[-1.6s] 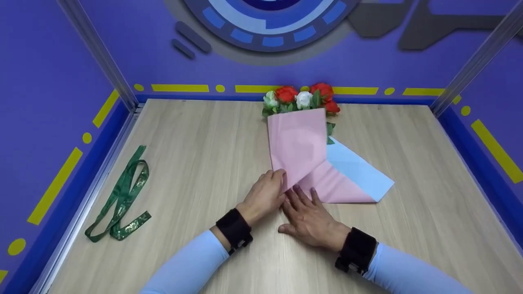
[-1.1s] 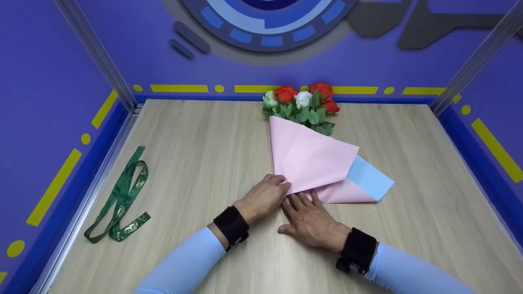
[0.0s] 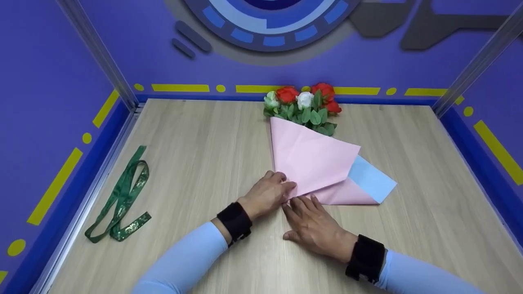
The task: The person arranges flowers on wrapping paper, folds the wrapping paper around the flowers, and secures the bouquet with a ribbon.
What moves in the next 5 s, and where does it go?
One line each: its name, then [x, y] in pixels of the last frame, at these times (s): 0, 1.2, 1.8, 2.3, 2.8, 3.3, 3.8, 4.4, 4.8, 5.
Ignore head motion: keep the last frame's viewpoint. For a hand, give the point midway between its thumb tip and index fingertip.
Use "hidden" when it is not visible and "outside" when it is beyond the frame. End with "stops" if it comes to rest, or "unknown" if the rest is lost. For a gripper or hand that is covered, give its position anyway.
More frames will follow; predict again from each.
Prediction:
left hand: [293, 193] [288, 196] [289, 198] [289, 197] [288, 196] [284, 192] [287, 188] [286, 177] [284, 168] [284, 162]
right hand: [287, 221] [297, 213] [288, 212] unknown

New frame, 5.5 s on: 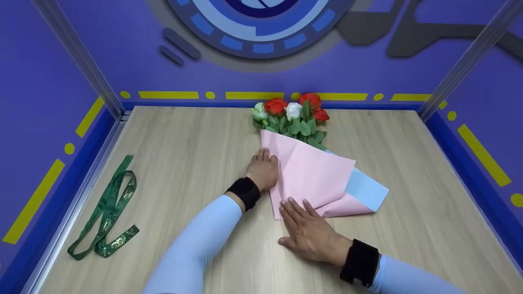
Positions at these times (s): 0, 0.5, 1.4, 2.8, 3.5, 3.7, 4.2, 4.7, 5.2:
left hand: [275, 164] [276, 159] [271, 149] [278, 199] [259, 160] [263, 161] [286, 206] [293, 219] [294, 222]

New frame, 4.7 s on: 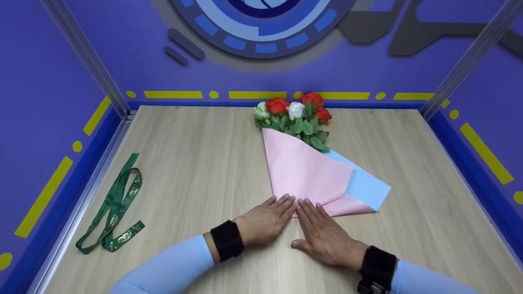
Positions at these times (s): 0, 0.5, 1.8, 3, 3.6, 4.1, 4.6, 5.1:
right hand: [299, 227] [302, 227] [318, 224] [308, 217] [376, 194] [380, 192] [372, 186] [377, 167]

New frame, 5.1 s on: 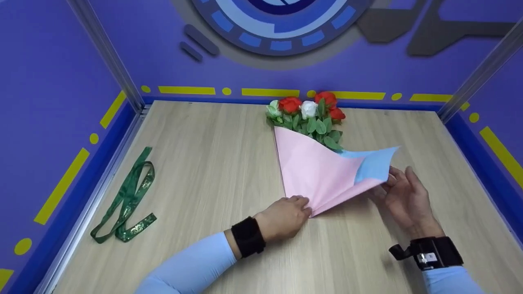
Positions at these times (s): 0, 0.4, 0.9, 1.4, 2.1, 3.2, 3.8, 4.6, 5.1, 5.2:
pink and blue wrapping paper: [320, 173] [321, 173] [318, 173] [313, 173] [306, 170] [295, 167] stops
left hand: [308, 216] [308, 215] [316, 215] [314, 218] [312, 219] [284, 228] [284, 187] stops
right hand: [392, 169] [377, 175] [338, 191] [339, 187] [328, 180] [297, 191] [298, 193] [321, 209] stops

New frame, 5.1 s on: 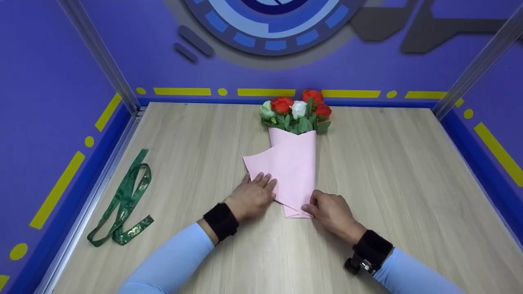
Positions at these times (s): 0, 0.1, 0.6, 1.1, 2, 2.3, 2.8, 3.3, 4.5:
left hand: [277, 191] [277, 191] [283, 191] [304, 202] stops
right hand: [311, 210] [311, 211] [310, 211] [311, 214] [309, 196] [311, 190] [309, 181] [307, 176] [308, 152]

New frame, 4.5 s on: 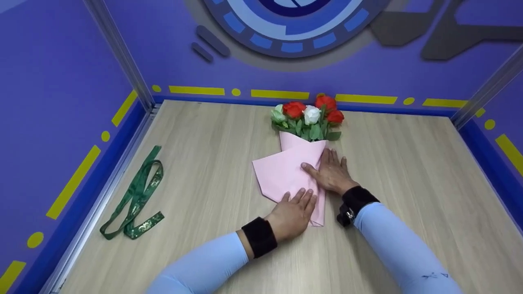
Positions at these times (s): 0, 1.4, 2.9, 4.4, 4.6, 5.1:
right hand: [318, 158] [323, 208] [324, 185] [327, 206] [326, 209] [322, 206]

